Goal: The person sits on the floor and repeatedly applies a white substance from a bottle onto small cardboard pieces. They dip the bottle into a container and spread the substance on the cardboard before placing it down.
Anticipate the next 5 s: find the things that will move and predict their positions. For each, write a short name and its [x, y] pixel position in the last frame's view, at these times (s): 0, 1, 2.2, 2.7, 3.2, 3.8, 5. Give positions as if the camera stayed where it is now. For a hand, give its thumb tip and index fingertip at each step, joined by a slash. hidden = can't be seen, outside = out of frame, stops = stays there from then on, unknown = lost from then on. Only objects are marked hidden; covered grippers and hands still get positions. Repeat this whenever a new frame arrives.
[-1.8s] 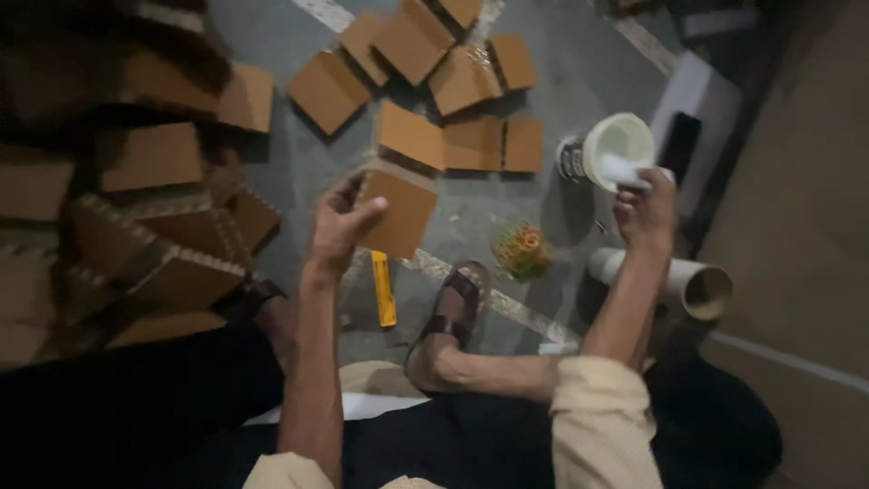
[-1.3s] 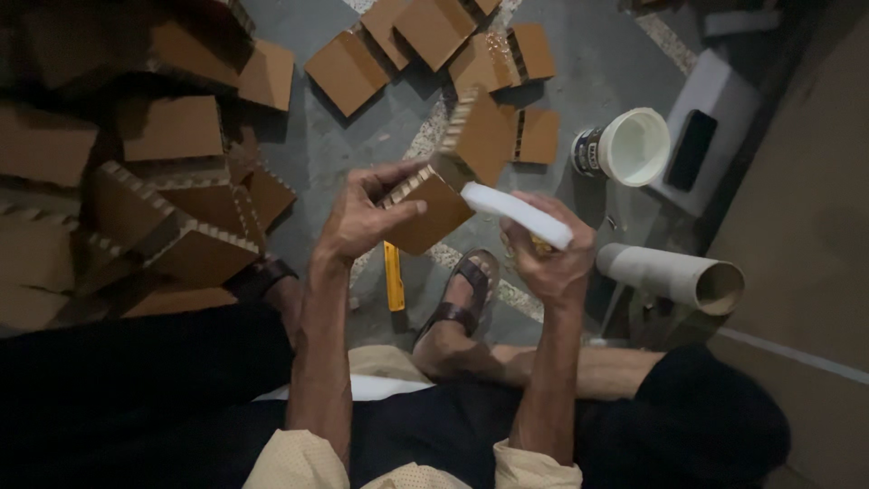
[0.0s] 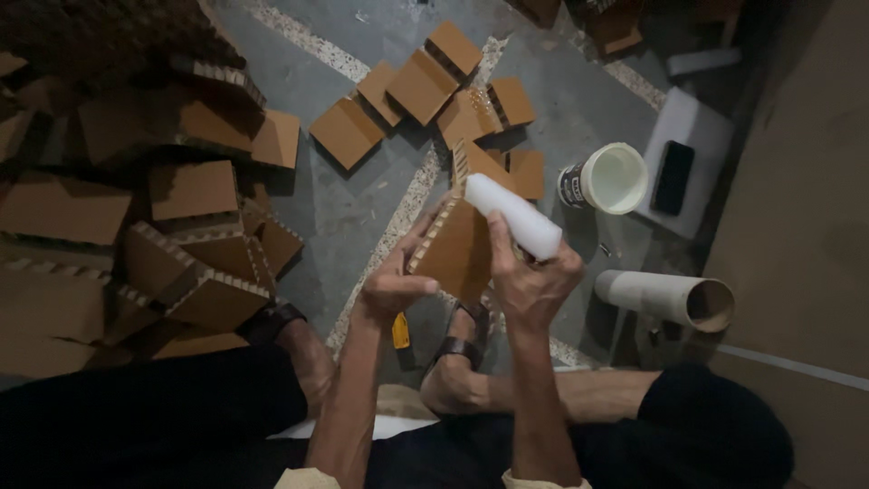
white foam applicator: [513, 215] [511, 214] [517, 264] [558, 284] [518, 280] [520, 214] [522, 300]
folded honeycomb cardboard piece: [459, 228] [447, 250] [432, 240] [438, 232] [452, 233] [462, 246] [455, 242]
left hand: [428, 289]/[453, 204] [426, 266]/[434, 237] [407, 259]/[419, 229] [419, 238]/[428, 218] [448, 242]/[448, 236] [462, 249]/[448, 236] [450, 250]/[447, 237]
right hand: [496, 216]/[521, 213] [491, 216]/[513, 206] [491, 267]/[511, 256] [532, 286]/[552, 271] [491, 275]/[515, 263] [490, 210]/[517, 199] [502, 303]/[517, 296]

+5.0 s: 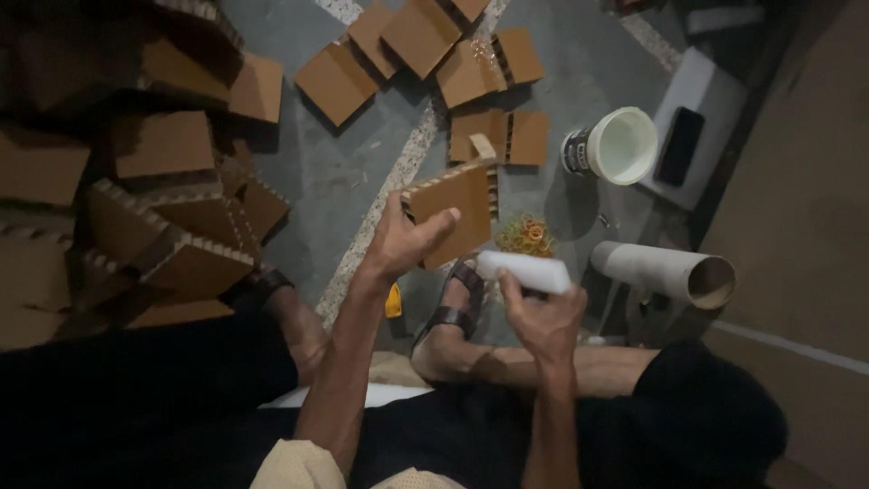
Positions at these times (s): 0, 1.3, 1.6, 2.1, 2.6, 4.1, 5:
white foam applicator: [524, 270] [502, 262] [501, 261] [668, 197] [636, 144] [539, 223] [540, 231]
folded honeycomb cardboard piece: [204, 217] [222, 205] [291, 179] [433, 127] [449, 130] [458, 169] [462, 191]
flat brown cardboard piece: hidden hidden [275, 136] [306, 135] stops
left hand: [454, 215]/[450, 200] [257, 199]/[276, 196] [334, 179]/[345, 180] [397, 181]/[399, 168] [410, 188]/[416, 160] [440, 207]/[449, 172] [443, 228]/[446, 185]
right hand: [504, 272]/[519, 266] [483, 264]/[500, 253] [482, 264]/[501, 256] [643, 190]/[656, 192] [629, 151]/[650, 151] [512, 225]/[536, 206] [512, 235]/[528, 224]

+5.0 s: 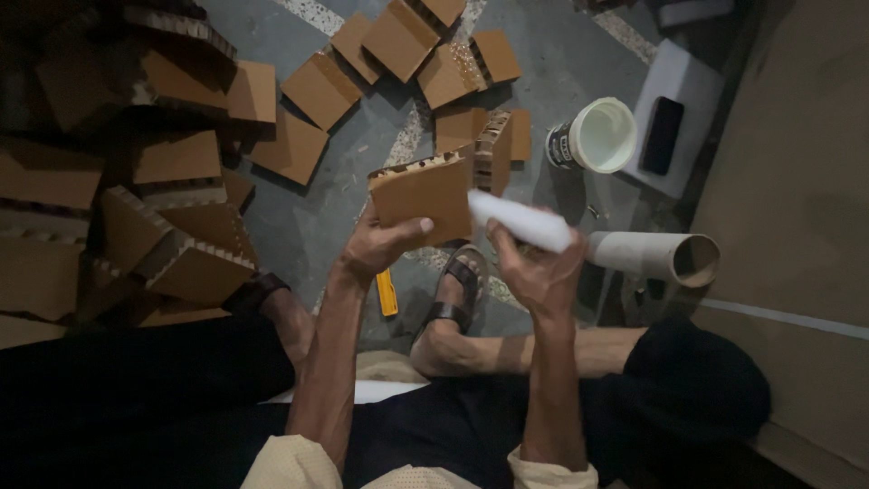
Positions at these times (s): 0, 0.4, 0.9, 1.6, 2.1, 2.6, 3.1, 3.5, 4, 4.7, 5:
white foam applicator: [520, 220] [540, 240] [520, 239] [525, 159] [539, 242] [511, 241] [510, 207] [483, 256] [472, 252] [452, 253] [452, 255]
folded honeycomb cardboard piece: [441, 187] [438, 173] [449, 174] [452, 187] [445, 190] [436, 187] [438, 175] [377, 152] [377, 170] [383, 166] [383, 166]
left hand: [427, 226]/[427, 184] [408, 208]/[416, 168] [449, 205]/[436, 167] [462, 213]/[430, 198] [447, 207]/[426, 167] [440, 209]/[435, 175] [434, 205]/[433, 180] [361, 169]/[343, 169] [333, 189]/[323, 202] [236, 186]/[242, 170] [197, 179]/[216, 158]
right hand: [493, 226]/[508, 215] [514, 244]/[529, 231] [489, 235]/[513, 227] [498, 165]/[527, 151] [502, 246]/[524, 232] [490, 241]/[501, 225] [480, 214]/[492, 202] [462, 259]/[474, 253] [452, 258]/[465, 249] [434, 263]/[448, 253] [433, 262]/[446, 252]

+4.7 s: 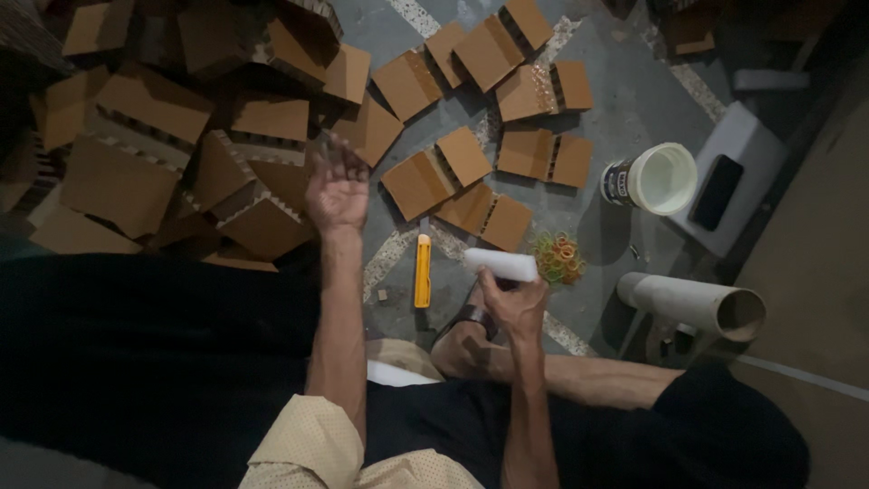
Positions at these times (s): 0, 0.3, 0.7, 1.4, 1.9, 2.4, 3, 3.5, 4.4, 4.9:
white foam applicator: [501, 264] [501, 265] [499, 267] [579, 250] [693, 179] [685, 175] [690, 212] [564, 219] [560, 240] [605, 258]
folded honeycomb cardboard piece: [269, 129] [269, 129] [265, 135] [360, 136] [495, 129] [506, 138] [489, 167] [515, 150] [516, 172] [528, 162]
left hand: [313, 161]/[322, 148] [282, 148]/[300, 133] [272, 142]/[300, 134] [327, 154]/[341, 149] [425, 151]/[438, 133] [419, 147]/[451, 151] [442, 161]/[453, 156] [474, 175]/[476, 161] [470, 190]/[490, 176] [482, 179]/[496, 164]
right hand: [483, 269]/[496, 263] [482, 268]/[495, 262] [481, 269]/[493, 263] [559, 244]/[572, 243] [677, 184]/[694, 187] [672, 182]/[689, 180] [687, 204]/[678, 203] [539, 214]/[558, 204] [534, 236]/[563, 230] [571, 252]/[603, 247]

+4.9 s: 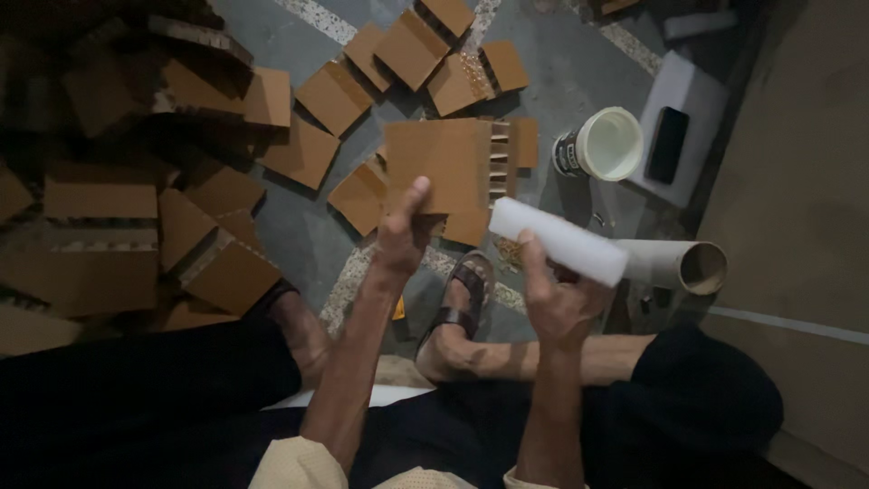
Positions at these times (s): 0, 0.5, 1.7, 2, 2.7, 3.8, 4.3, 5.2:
white foam applicator: [558, 240] [533, 231] [553, 189] [573, 191] [523, 229] [565, 300] [544, 293] [639, 125]
folded honeycomb cardboard piece: [448, 167] [470, 176] [462, 175] [467, 177] [461, 166] [537, 7] stops
folded honeycomb cardboard piece: [266, 98] [266, 98] [266, 98] [266, 98] [266, 98] [266, 98] [246, 68] [431, 98]
left hand: [421, 181]/[434, 162] [466, 200]/[463, 191] [460, 199]/[458, 192] [462, 198]/[462, 196] [452, 188]/[451, 187] [265, 144]/[237, 150] [251, 81]/[266, 81] [355, 179]/[350, 140]
right hand: [523, 240]/[554, 229] [503, 218]/[522, 214] [525, 192]/[551, 177] [542, 189]/[560, 172] [510, 228]/[510, 197] [542, 297]/[554, 274] [523, 293]/[531, 271] [628, 131]/[636, 130]

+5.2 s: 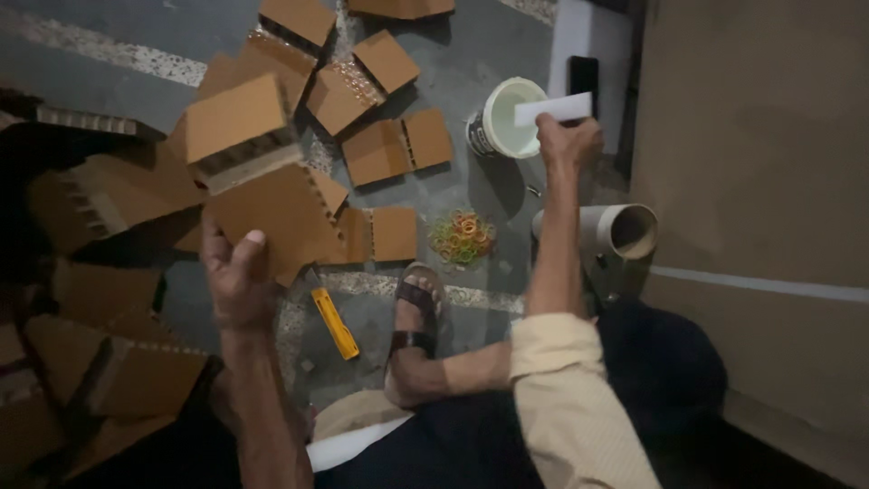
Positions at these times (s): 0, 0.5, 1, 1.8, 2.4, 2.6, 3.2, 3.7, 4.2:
white foam applicator: [554, 110] [609, 102] [553, 150] [431, 184] [448, 258] [463, 266] [444, 274] [443, 206] [480, 236]
folded honeycomb cardboard piece: [258, 177] [329, 175] [338, 206] [338, 248] [337, 236] [332, 217] [363, 223] [374, 230] [373, 225]
left hand: [255, 237]/[241, 195] [300, 242]/[253, 180] [288, 227]/[296, 211] [344, 262]/[352, 238] [333, 258]/[341, 233] [318, 251]/[325, 220] [375, 243]/[360, 210] [385, 247]/[354, 217] [376, 245]/[357, 213]
right hand: [545, 118]/[553, 114] [594, 111]/[611, 116] [552, 148]/[546, 149] [402, 186]/[429, 171] [423, 265]/[439, 254] [439, 274]/[453, 259] [412, 265]/[437, 254] [421, 212]/[413, 219] [441, 245]/[472, 230]

